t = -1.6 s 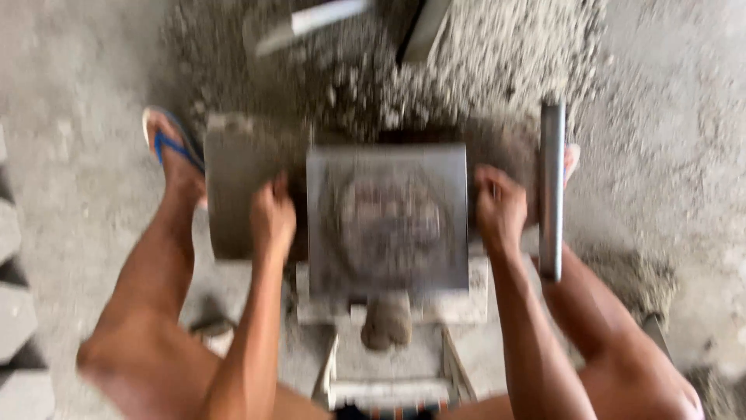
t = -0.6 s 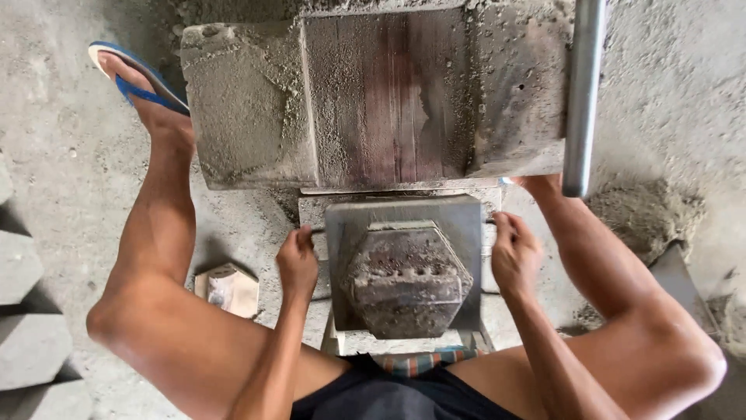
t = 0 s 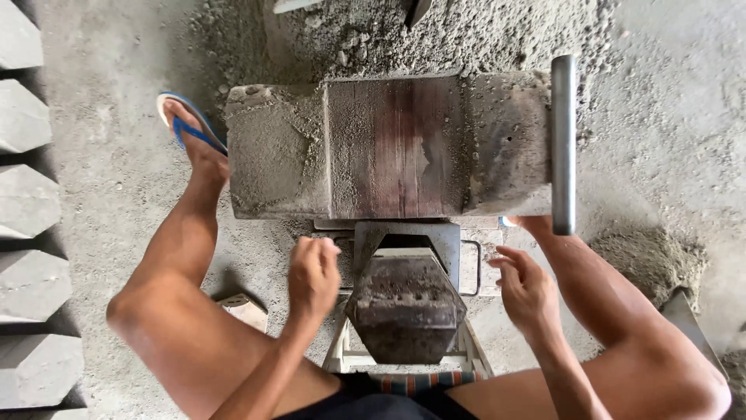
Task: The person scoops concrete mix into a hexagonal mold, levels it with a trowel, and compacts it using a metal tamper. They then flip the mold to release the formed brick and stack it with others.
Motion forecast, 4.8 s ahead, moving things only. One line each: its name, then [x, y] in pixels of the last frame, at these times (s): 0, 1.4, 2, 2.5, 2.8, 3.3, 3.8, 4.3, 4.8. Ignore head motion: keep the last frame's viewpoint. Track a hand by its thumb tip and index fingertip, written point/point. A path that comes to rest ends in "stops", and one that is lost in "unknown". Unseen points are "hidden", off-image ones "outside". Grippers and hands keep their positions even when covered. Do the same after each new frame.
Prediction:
dark hexagonal press lid with handle: [404, 308] [257, 158] [257, 160] [257, 160] [257, 160] hidden hidden hidden hidden
hexagonal concrete brick: [403, 255] [403, 255] [403, 255] [411, 303] [391, 265] hidden hidden hidden hidden
left hand: [331, 245]/[337, 260] [285, 159]/[254, 161] [287, 227]/[324, 233] [329, 261]/[377, 260] [289, 226]/[348, 216] unknown
right hand: [503, 261]/[493, 243] [290, 144]/[262, 102] [490, 203]/[469, 193] [479, 263]/[441, 253] [466, 216]/[426, 206] unknown

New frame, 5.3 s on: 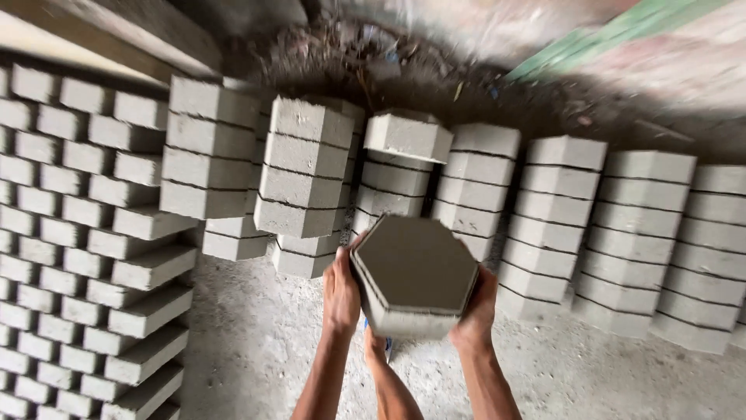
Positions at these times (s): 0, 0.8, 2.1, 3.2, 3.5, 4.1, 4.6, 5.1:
hexagonal concrete brick: [414, 273] [399, 186] [402, 193] [402, 185] stops
black hexagonal base plate: hidden [395, 208] [394, 214] outside outside outside outside outside
left hand: [341, 270]/[352, 252] [356, 162]/[361, 178] [355, 190]/[351, 202] [264, 383]/[276, 376] outside outside outside outside
right hand: [479, 273]/[453, 263] [437, 174]/[431, 182] [436, 211]/[431, 208] outside outside outside outside outside

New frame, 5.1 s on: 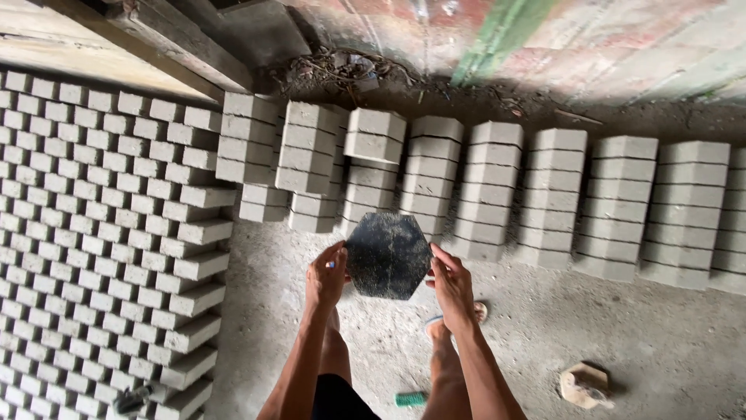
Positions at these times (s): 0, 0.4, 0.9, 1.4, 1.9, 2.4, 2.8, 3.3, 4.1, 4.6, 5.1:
black hexagonal base plate: [388, 255] [334, 190] [336, 185] [375, 250] outside outside outside outside outside outside outside
left hand: [344, 251]/[344, 245] [304, 186]/[306, 183] [306, 175]/[308, 174] [341, 226]/[344, 220] [572, 380]/[564, 361] outside outside outside outside outside outside
right hand: [434, 260]/[432, 244] [370, 199]/[372, 190] [370, 199]/[373, 190] [412, 278]/[417, 264] outside outside outside outside outside outside outside

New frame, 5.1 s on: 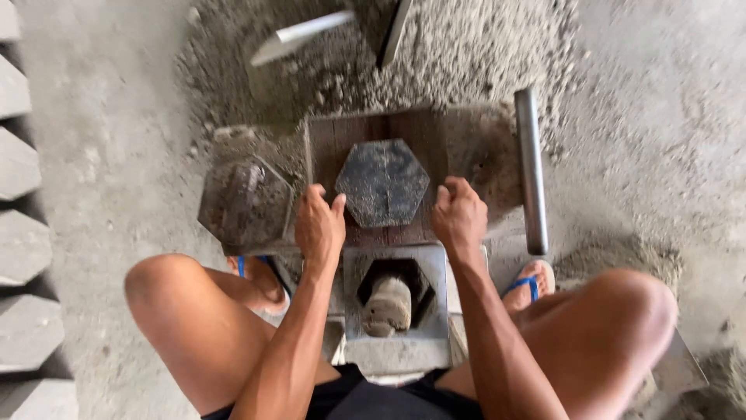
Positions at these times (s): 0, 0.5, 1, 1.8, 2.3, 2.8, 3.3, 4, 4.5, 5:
square metal mold with hexagonal cavity: [395, 294] [395, 294] [399, 298] [390, 201] [385, 194] [380, 168] stops
white flat scraper: [301, 36] [301, 36] [301, 36] [301, 36] [301, 36] hidden hidden [275, 53] outside outside
gray flat scraper: [394, 31] [394, 31] [394, 31] [394, 31] [394, 31] hidden hidden [397, 35] outside outside
left hand: [344, 199]/[323, 195] [336, 294]/[340, 282] [335, 276]/[332, 284] [282, 189]/[281, 170] [282, 169]/[282, 153] [375, 302]/[346, 278] [392, 314]/[371, 300] [326, 22]/[322, 32] outside outside
right hand: [440, 190]/[445, 183] [455, 277]/[454, 273] [460, 275]/[462, 274] [494, 169]/[482, 177] [475, 146]/[475, 148] [404, 283]/[418, 293] [405, 283]/[414, 294] [398, 11]/[404, 13] outside outside

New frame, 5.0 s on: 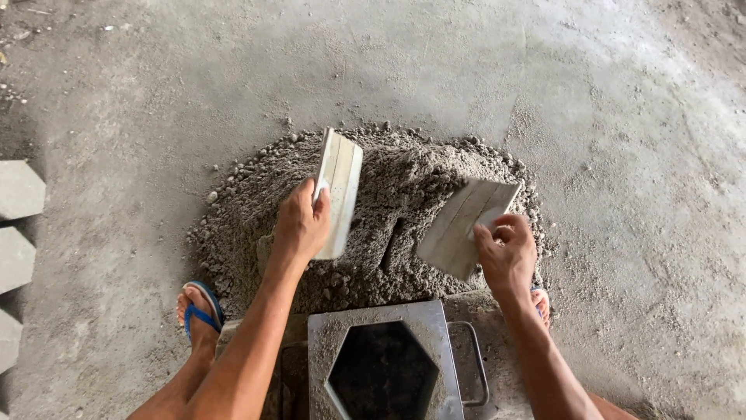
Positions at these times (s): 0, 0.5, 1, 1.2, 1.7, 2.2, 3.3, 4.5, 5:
white flat scraper: [336, 195] [362, 174] [313, 233] [324, 227] [311, 256] [322, 291] [362, 344] [300, 305] [328, 311]
gray flat scraper: [469, 226] [450, 175] [438, 221] [423, 217] [438, 235] [406, 297] [388, 409] [360, 264] [362, 342]
left hand: [319, 191]/[322, 193] [345, 193]/[346, 195] [314, 255]/[317, 258] [327, 251]/[329, 252] [317, 280]/[321, 280] [314, 319]/[313, 309] [333, 358]/[351, 340] [299, 324]/[290, 307] [325, 356]/[319, 321]
right hand: [479, 223]/[495, 220] [458, 190]/[454, 193] [440, 234]/[436, 246] [425, 234]/[414, 239] [437, 263]/[423, 264] [433, 313]/[418, 314] [421, 397]/[419, 400] [375, 274]/[379, 276] [396, 336]/[373, 330]

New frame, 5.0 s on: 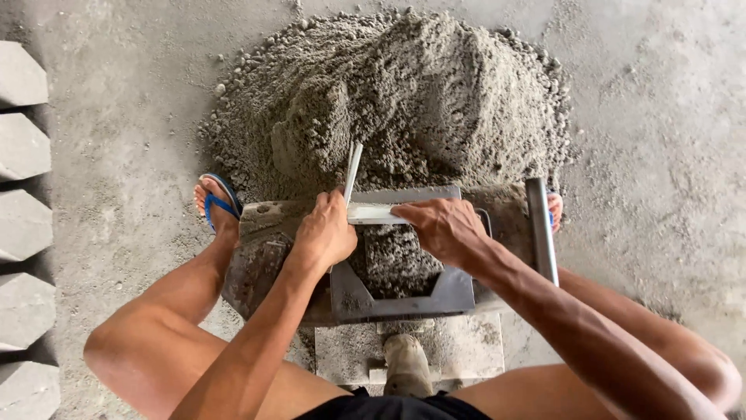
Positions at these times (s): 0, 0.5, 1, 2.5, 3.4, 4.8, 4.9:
light wooden hexagonal tamper: hidden hidden hidden hidden outside [399, 296] [399, 292]
white flat scraper: [351, 181] [361, 229] [353, 210] [339, 204] hidden [377, 191] [377, 191]
gray flat scraper: [382, 215] [425, 206] [403, 235] [387, 192] hidden [466, 204] [466, 204]
heavy steel tamping bar: [542, 238] [542, 238] [542, 238] [542, 238] hidden [555, 299] [575, 309]
left hand: [346, 225]/[340, 197] [364, 270]/[356, 240] [339, 257]/[340, 221] [304, 222]/[293, 225] outside [440, 308]/[418, 273] [446, 313]/[424, 271]
right hand: [417, 209]/[393, 205] [441, 241]/[435, 216] [432, 233]/[410, 230] [400, 200]/[412, 204] outside [565, 263]/[552, 268] [590, 266]/[564, 274]

